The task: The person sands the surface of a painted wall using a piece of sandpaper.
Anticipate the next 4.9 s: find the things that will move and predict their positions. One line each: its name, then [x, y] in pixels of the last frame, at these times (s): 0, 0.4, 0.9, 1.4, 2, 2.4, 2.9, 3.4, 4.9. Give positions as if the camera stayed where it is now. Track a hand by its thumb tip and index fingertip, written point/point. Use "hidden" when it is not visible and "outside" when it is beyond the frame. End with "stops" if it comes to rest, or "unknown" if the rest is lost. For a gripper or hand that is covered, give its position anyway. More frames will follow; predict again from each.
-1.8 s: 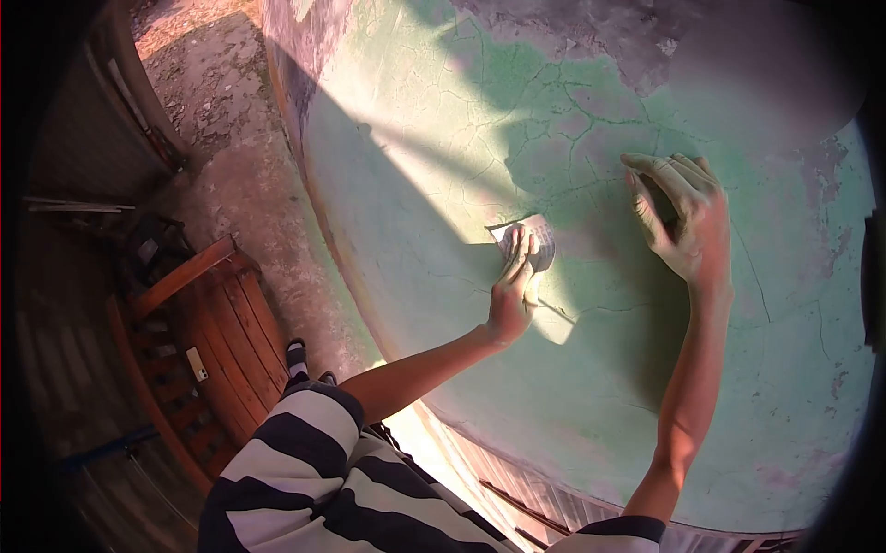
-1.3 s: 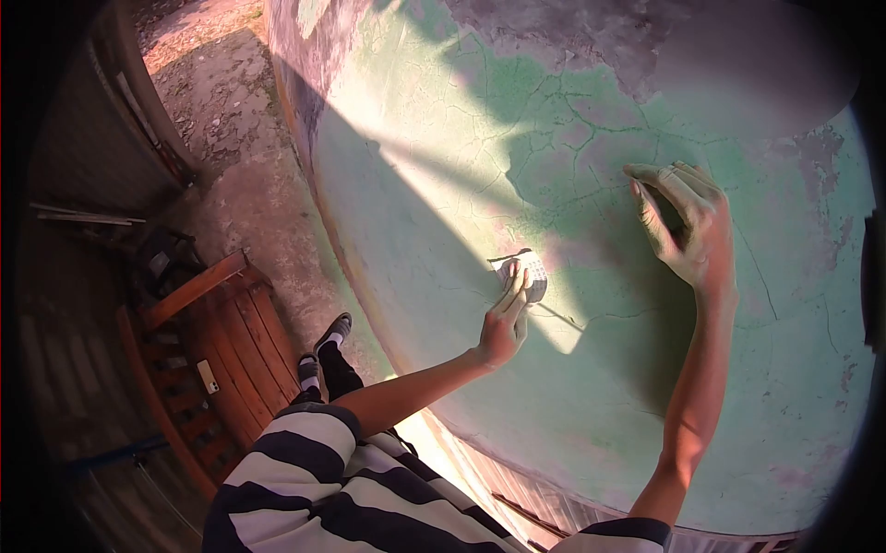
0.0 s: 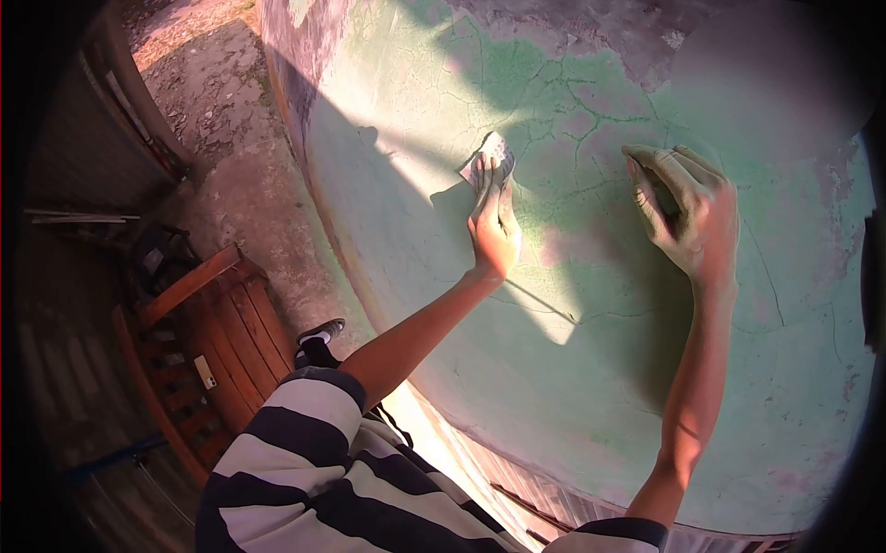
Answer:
piece of sandpaper with white printed backing: [487, 162] [500, 174] [507, 167] [533, 247] [545, 246] [533, 215] [523, 152] [524, 128] [539, 95]
left hand: [508, 198]/[503, 171] [515, 205]/[510, 173] [526, 208]/[520, 179] [535, 272]/[542, 240] [543, 271]/[553, 239] [545, 245]/[544, 215] [537, 191]/[534, 168] [530, 186]/[534, 154] [557, 137]/[556, 95]

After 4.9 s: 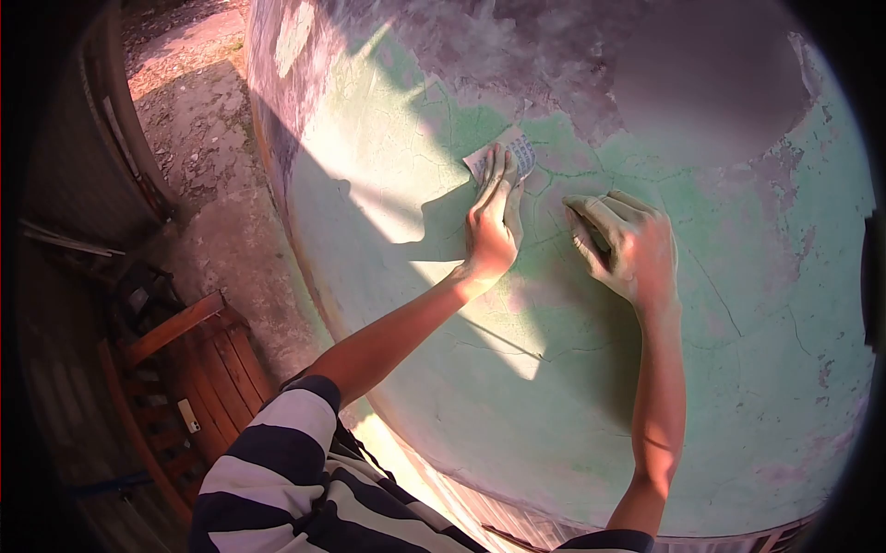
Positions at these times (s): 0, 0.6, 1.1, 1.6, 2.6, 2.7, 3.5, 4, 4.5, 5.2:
piece of sandpaper with white printed backing: [500, 158] [478, 120] [469, 119] [468, 118] [435, 61] [436, 61] [502, 69] [500, 85] [482, 86] [472, 160]
left hand: [516, 194]/[515, 157] [498, 158]/[491, 122] [487, 147]/[479, 115] [482, 149]/[478, 114] [429, 99]/[440, 58] [428, 100]/[441, 60] [509, 98]/[529, 80] [496, 116]/[518, 103] [468, 75]/[485, 64] [508, 20]/[540, 3]
right hand: [585, 223]/[582, 205] [582, 224]/[580, 203] [582, 227]/[579, 208] [580, 227]/[579, 205] [602, 191]/[623, 178] [612, 198]/[634, 184] [640, 181]/[646, 175] [526, 132]/[548, 96] [476, 119]/[484, 86] [438, 153]/[468, 146]

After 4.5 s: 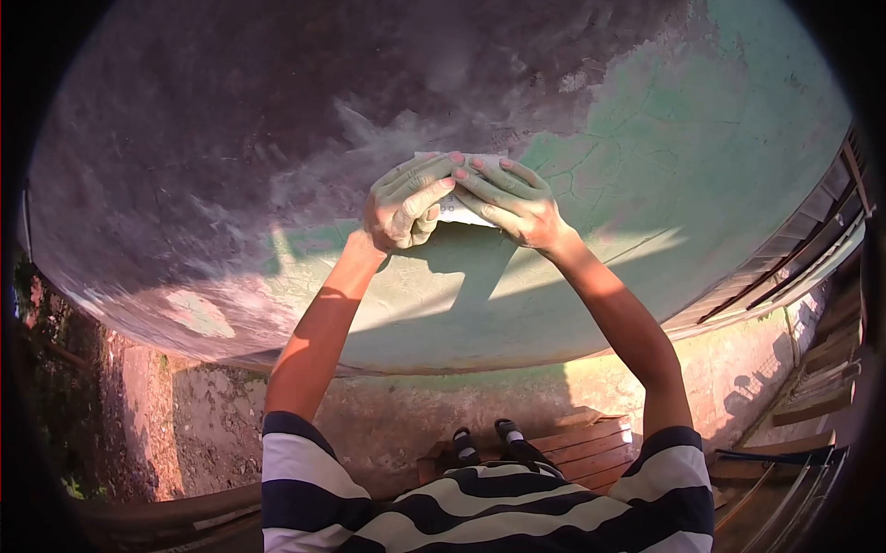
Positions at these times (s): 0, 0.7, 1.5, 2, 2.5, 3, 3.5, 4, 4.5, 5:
piece of sandpaper with white printed backing: [461, 188] [484, 216] [493, 172] [501, 161] [489, 170] [499, 183] [515, 184] [473, 225] [461, 228] [465, 222]
left hand: [440, 195]/[452, 178] [393, 117]/[399, 73] stops
right hand: [483, 208]/[460, 186] [458, 241]/[467, 212] [460, 208]/[471, 174] [461, 199]/[476, 165] [451, 205]/[466, 172] [455, 211]/[471, 180] [466, 208]/[491, 181] [440, 237]/[458, 210] [433, 239]/[450, 213] [440, 235]/[456, 208]

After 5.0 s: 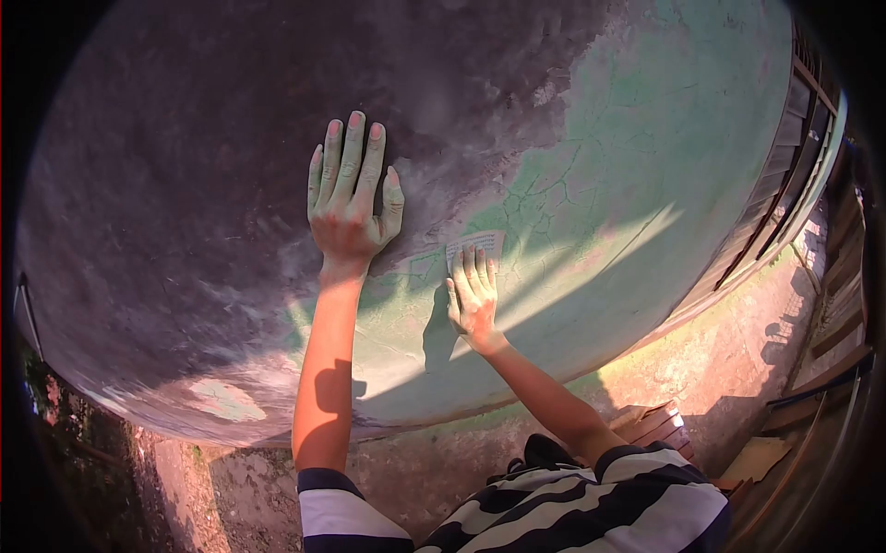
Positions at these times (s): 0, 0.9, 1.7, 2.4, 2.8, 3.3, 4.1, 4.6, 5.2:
piece of sandpaper with white printed backing: [473, 256] [479, 262] [493, 205] [488, 275] [570, 258] [547, 263] [605, 253] [588, 264] [564, 263]
right hand: [452, 274]/[462, 244] [457, 280]/[468, 251] [457, 235]/[474, 202] [465, 291]/[478, 264] [543, 261]/[563, 245] [531, 271]/[551, 253] [589, 253]/[604, 247] [568, 264]/[582, 254] [548, 271]/[565, 252]

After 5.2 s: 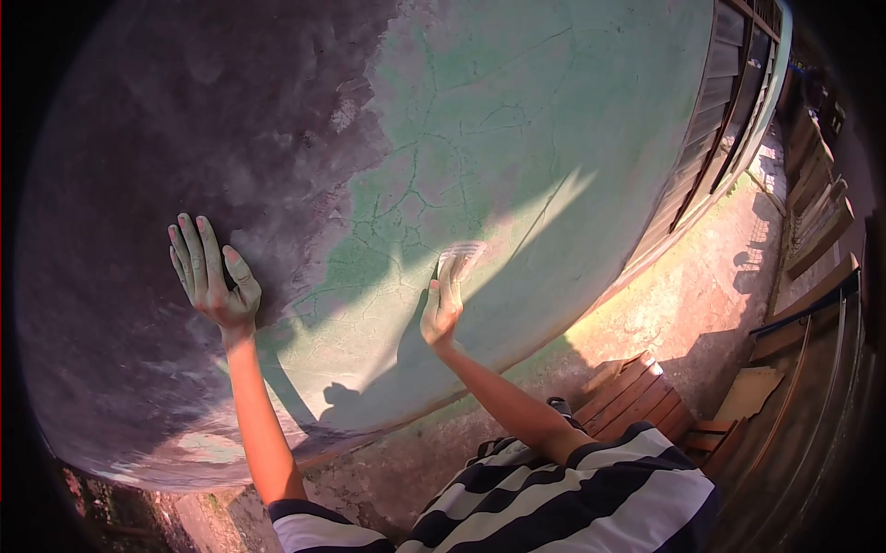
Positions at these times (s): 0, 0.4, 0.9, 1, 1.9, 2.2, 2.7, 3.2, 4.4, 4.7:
piece of sandpaper with white printed backing: [460, 261] [452, 267] [470, 266] [476, 239] [476, 224] [467, 195] [469, 206] [476, 219] [484, 212] [478, 217]
right hand: [443, 275]/[459, 249] [436, 282]/[450, 257] [451, 281]/[460, 256] [455, 266]/[465, 239] [457, 254]/[460, 226] [449, 229]/[452, 198] [452, 238]/[458, 207] [457, 245]/[464, 217] [461, 239]/[474, 212] [456, 247]/[463, 219]

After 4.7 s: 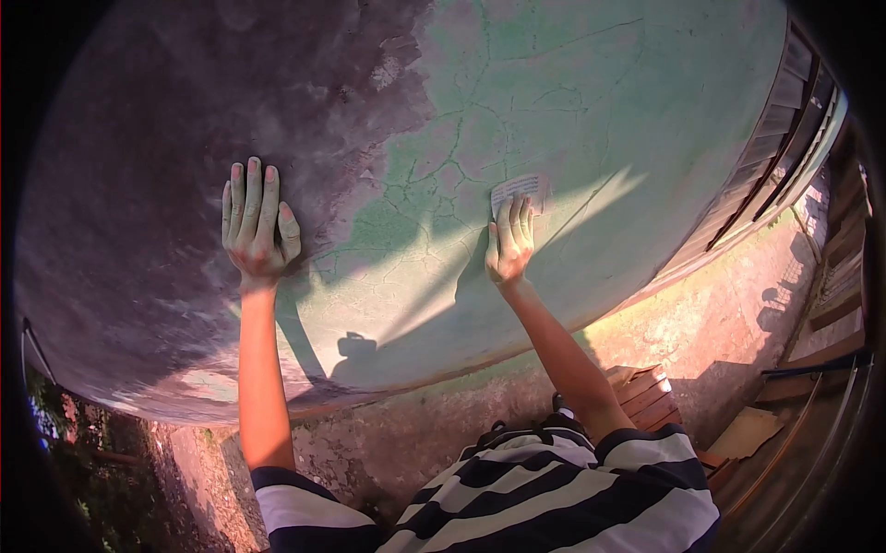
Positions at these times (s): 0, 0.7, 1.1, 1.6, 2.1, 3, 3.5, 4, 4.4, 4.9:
piece of sandpaper with white printed backing: [518, 198] [515, 140] [492, 200] [485, 186] [488, 194] [457, 179] [394, 227] [371, 221] [388, 235] [330, 232]
left hand: [276, 202]/[263, 164] [439, 207]/[435, 173] [445, 212]/[432, 176] [515, 227]/[521, 191] [505, 217]/[509, 187] [480, 194]/[474, 158] [423, 227]/[404, 204] [400, 221]/[371, 197] [413, 235]/[390, 211] [359, 219]/[330, 204]
right hand: [490, 225]/[502, 197] [491, 181]/[501, 145] [493, 233]/[484, 205] [526, 215]/[515, 210] [537, 206]/[530, 200] [285, 73]/[313, 69] [304, 61]/[329, 72] [308, 56]/[332, 70] [316, 64]/[335, 78] [337, 142]/[370, 133]

